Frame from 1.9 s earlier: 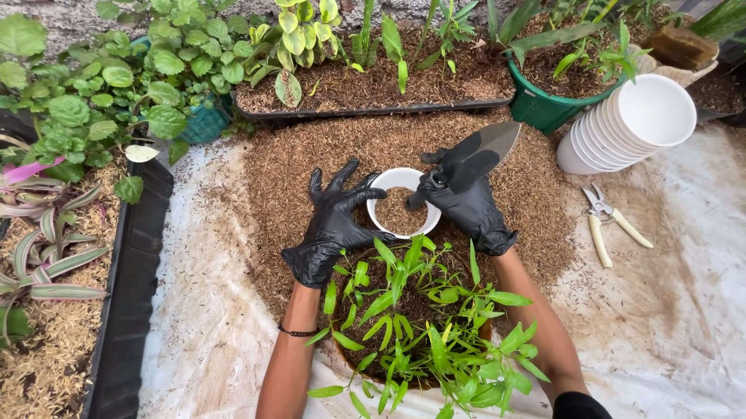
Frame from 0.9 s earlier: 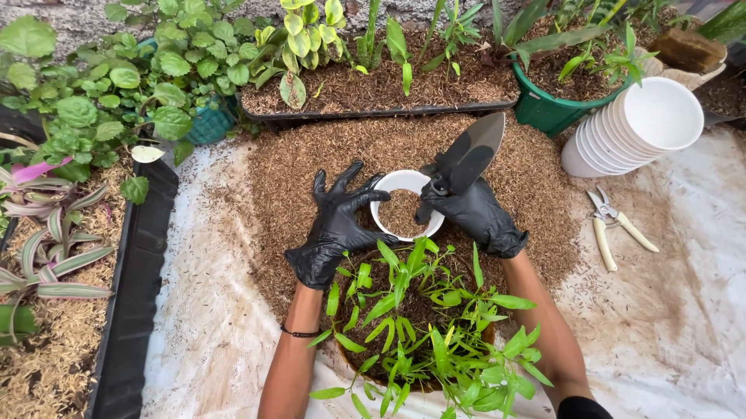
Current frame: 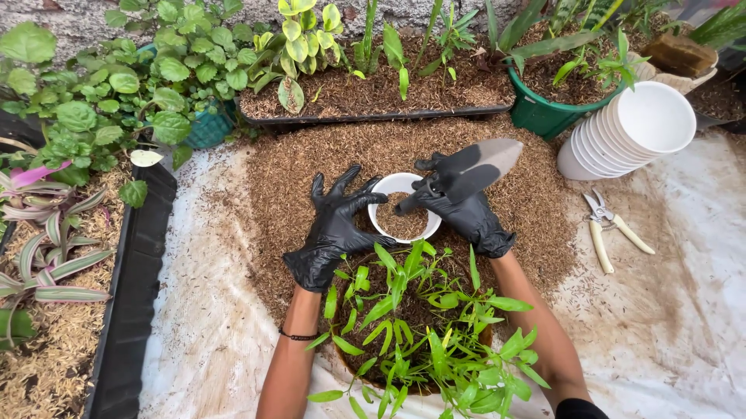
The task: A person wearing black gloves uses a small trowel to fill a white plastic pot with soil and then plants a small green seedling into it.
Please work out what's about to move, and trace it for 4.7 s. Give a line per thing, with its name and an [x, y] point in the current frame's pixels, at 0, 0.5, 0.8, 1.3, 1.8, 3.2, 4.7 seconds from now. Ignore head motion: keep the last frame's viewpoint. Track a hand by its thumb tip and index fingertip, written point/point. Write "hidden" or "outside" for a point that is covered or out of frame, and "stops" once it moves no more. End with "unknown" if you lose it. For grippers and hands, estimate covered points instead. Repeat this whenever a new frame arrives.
small black-handled garden trowel: [458, 178] [448, 185] [459, 179] [457, 180] [465, 178] [489, 171] [461, 156]
right hand: [408, 199]/[412, 183] [400, 211]/[409, 164] [406, 201]/[413, 195] [414, 189]/[419, 166] [419, 189]/[430, 163] [470, 185]/[463, 191] [470, 156]/[472, 150]

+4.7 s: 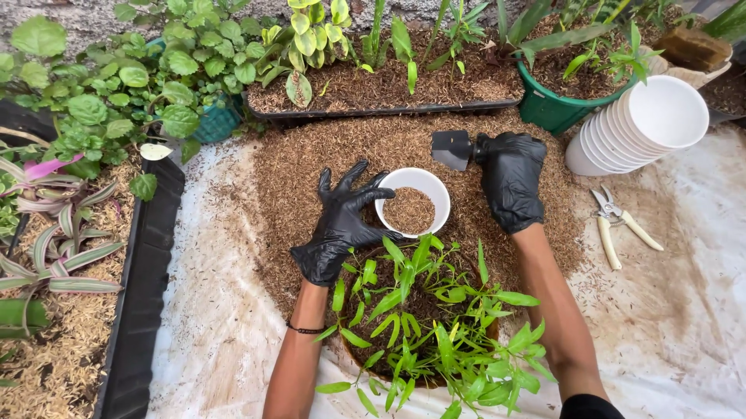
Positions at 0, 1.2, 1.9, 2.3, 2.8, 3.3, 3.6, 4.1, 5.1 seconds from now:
small black-handled garden trowel: [466, 149] [465, 154] [460, 161] [475, 156] [462, 162] [457, 149] [460, 158] [469, 162] [493, 172]
right hand: [475, 149]/[478, 144] [483, 158]/[483, 140] [466, 161]/[470, 154] [485, 155]/[490, 144] [477, 167]/[478, 155] [464, 143]/[470, 138] [467, 157]/[470, 150] [481, 163]/[488, 157] [445, 181]/[447, 175]

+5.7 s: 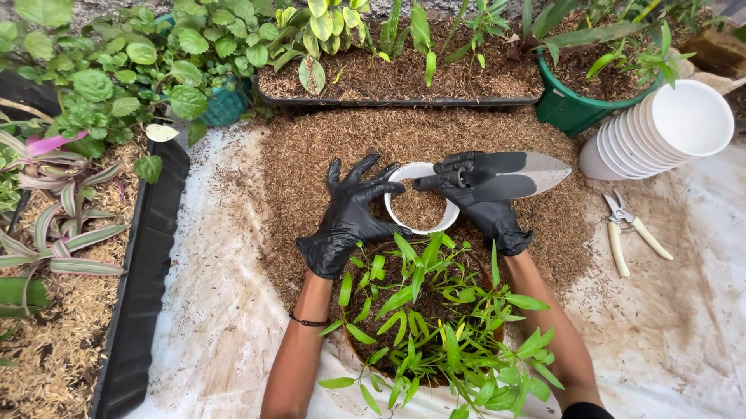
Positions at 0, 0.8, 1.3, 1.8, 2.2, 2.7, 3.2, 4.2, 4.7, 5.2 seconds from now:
small black-handled garden trowel: [492, 177] [500, 176] [493, 175] [478, 175] [487, 168] [473, 181] [491, 175] [489, 169] [499, 163] [498, 165]
left hand: [411, 231]/[407, 188] [415, 239]/[408, 176] [417, 233]/[411, 178] [417, 230]/[408, 175] [412, 227]/[407, 180] [408, 242]/[405, 176] [406, 240]/[406, 176] [403, 244]/[405, 174] stops
right hand: [431, 190]/[430, 182] [441, 186]/[439, 181] [432, 198]/[435, 190] [415, 192]/[433, 154] [420, 187]/[423, 169] [428, 200]/[440, 151] [428, 185]/[432, 183] [433, 186]/[434, 161] [440, 177]/[443, 167] [429, 182]/[444, 150]

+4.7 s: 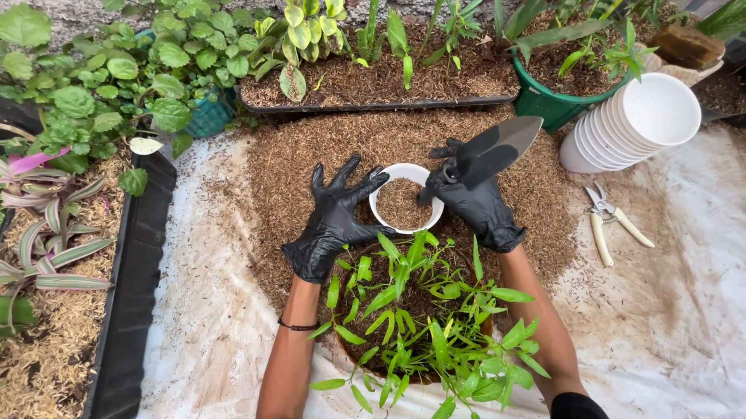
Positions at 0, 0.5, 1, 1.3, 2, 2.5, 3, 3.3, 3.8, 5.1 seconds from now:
small black-handled garden trowel: [477, 161] [477, 163] [460, 167] [454, 180] [474, 165] [468, 168] [452, 178] [472, 166] [462, 178] [496, 176]
left hand: [392, 248]/[387, 180] [389, 250]/[388, 184] [392, 241]/[387, 177] [379, 241]/[393, 186] [390, 244]/[388, 178] [370, 231]/[389, 179] [394, 241]/[385, 178] stops
right hand: [421, 176]/[424, 167] [411, 182]/[424, 150] [404, 187]/[416, 166] [394, 194]/[430, 162] [425, 185]/[421, 175] [412, 196]/[416, 179] [415, 195]/[411, 182] [415, 185]/[419, 184] [451, 161]/[421, 154] [512, 187]/[516, 181]

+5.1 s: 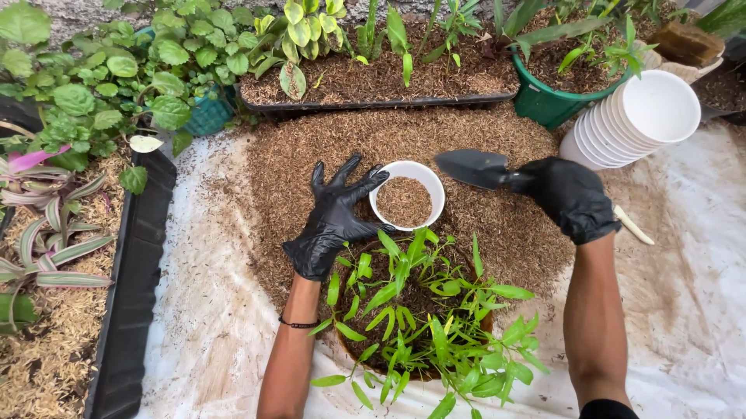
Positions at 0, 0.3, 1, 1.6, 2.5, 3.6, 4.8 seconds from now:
small black-handled garden trowel: [495, 173] [523, 150] [484, 151] [461, 149] [482, 154] [481, 156] [467, 171]
right hand: [511, 185]/[515, 179] [548, 149]/[542, 142] [490, 156]/[486, 145] [479, 152]/[477, 139] [491, 156]/[494, 148] [503, 169]/[491, 179] [427, 190]/[434, 149]

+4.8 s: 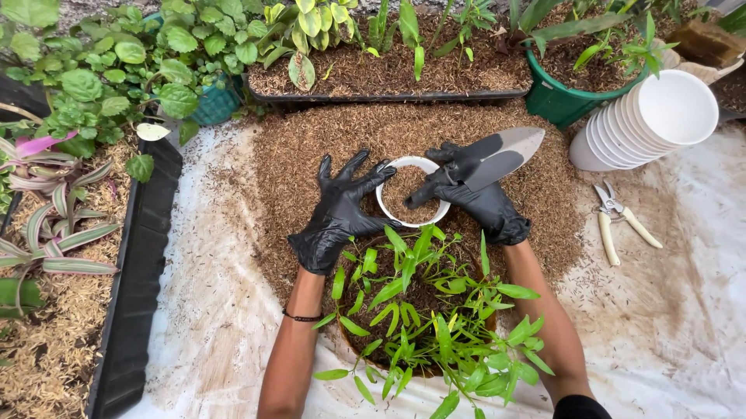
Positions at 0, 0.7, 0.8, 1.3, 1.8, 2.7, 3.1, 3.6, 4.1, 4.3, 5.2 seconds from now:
small black-handled garden trowel: [477, 165] [494, 161] [494, 156] [479, 165] [471, 166] [480, 163] [465, 172] [492, 154] [484, 154] [482, 155] [488, 158]
left hand: [398, 229]/[395, 173] [400, 225]/[396, 171] [397, 229]/[396, 172] [390, 232]/[397, 170] [383, 234]/[397, 176] [397, 236]/[394, 177] [389, 233]/[400, 177] [392, 236]/[399, 180] [394, 244]/[394, 175] [395, 241]/[394, 175] [399, 231]/[395, 168]
right hand: [435, 184]/[444, 143] [440, 175]/[449, 155] [447, 184]/[462, 136] [433, 195]/[430, 170] [410, 184]/[414, 161] [432, 186]/[437, 153] [415, 193]/[416, 191] [441, 180]/[445, 153] [435, 186]/[442, 161] [439, 179]/[440, 157] [429, 180]/[437, 157]

